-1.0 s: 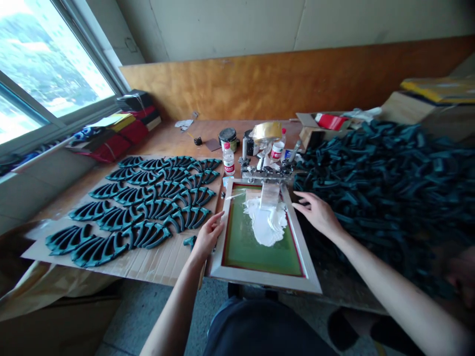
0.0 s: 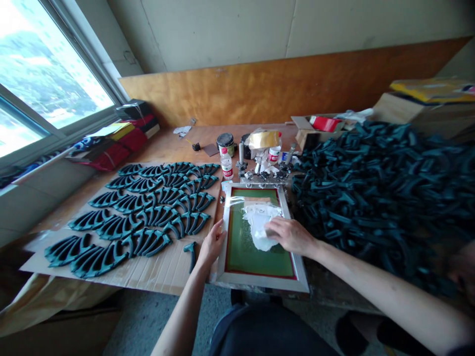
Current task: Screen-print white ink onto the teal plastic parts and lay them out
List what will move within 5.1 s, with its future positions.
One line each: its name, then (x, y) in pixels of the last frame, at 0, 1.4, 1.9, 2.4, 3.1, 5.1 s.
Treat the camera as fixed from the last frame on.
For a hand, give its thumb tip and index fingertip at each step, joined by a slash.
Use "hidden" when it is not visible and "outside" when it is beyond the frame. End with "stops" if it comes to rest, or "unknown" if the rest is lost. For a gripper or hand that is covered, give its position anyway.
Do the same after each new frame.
green mesh printing screen frame: (260, 235) (270, 162) (270, 162) (262, 236) (259, 236) (268, 162)
ink-stained squeegee: (264, 231) hidden hidden (264, 202) (272, 236) hidden
right hand: (272, 234)/(263, 231) (344, 215)/(336, 210) (276, 239)/(264, 230) (293, 212)/(282, 201) (276, 240)/(275, 243) (338, 220)/(332, 216)

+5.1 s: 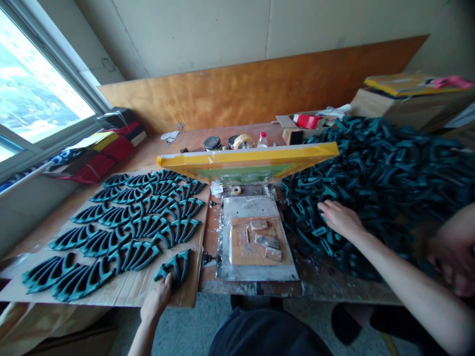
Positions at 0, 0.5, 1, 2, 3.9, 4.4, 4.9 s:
green mesh printing screen frame: (245, 165) (245, 165) (253, 233) (249, 236) (267, 162) (265, 193) (252, 237)
ink-stained squeegee: hidden hidden (251, 190) (256, 245) hidden (243, 174) hidden
teal plastic handle part: hidden (261, 234) hidden hidden (156, 280) (142, 286) (142, 286)
right hand: (324, 215)/(318, 211) (274, 227)/(265, 226) (283, 223)/(275, 221) (263, 243)/(257, 246) (282, 232)/(265, 226) (276, 231)/(264, 224) unknown

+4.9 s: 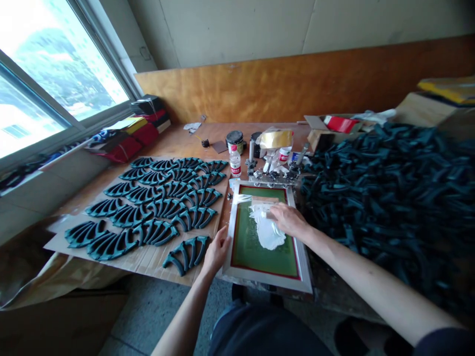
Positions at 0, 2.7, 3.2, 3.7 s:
green mesh printing screen frame: (266, 235) (269, 164) stops
teal plastic handle part: hidden (166, 260) (157, 258) (156, 260)
left hand: (229, 237)/(226, 227) (177, 259)/(170, 263) (194, 257)/(184, 248) (186, 281)/(177, 273)

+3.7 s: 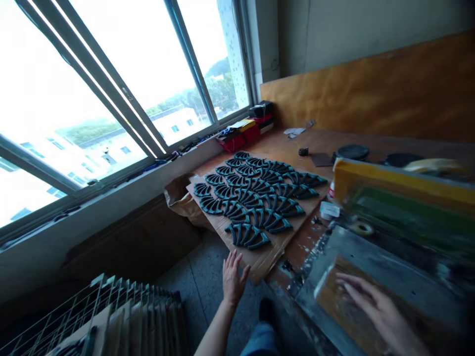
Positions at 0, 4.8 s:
cardboard sheet with rows of teal parts: (254, 198) outside

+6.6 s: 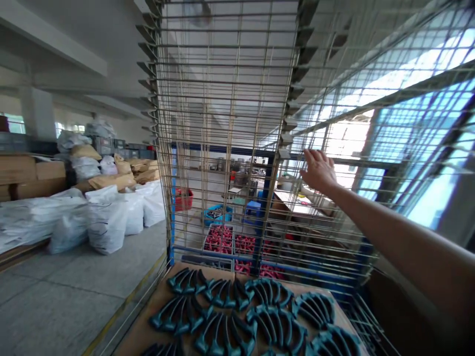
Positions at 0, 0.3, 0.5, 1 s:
hinged wire drying rack shelf: (271, 203) (275, 212) (294, 244) outside
right hand: (302, 167)/(304, 149) (311, 173)/(321, 160) (353, 206)/(356, 192) unknown

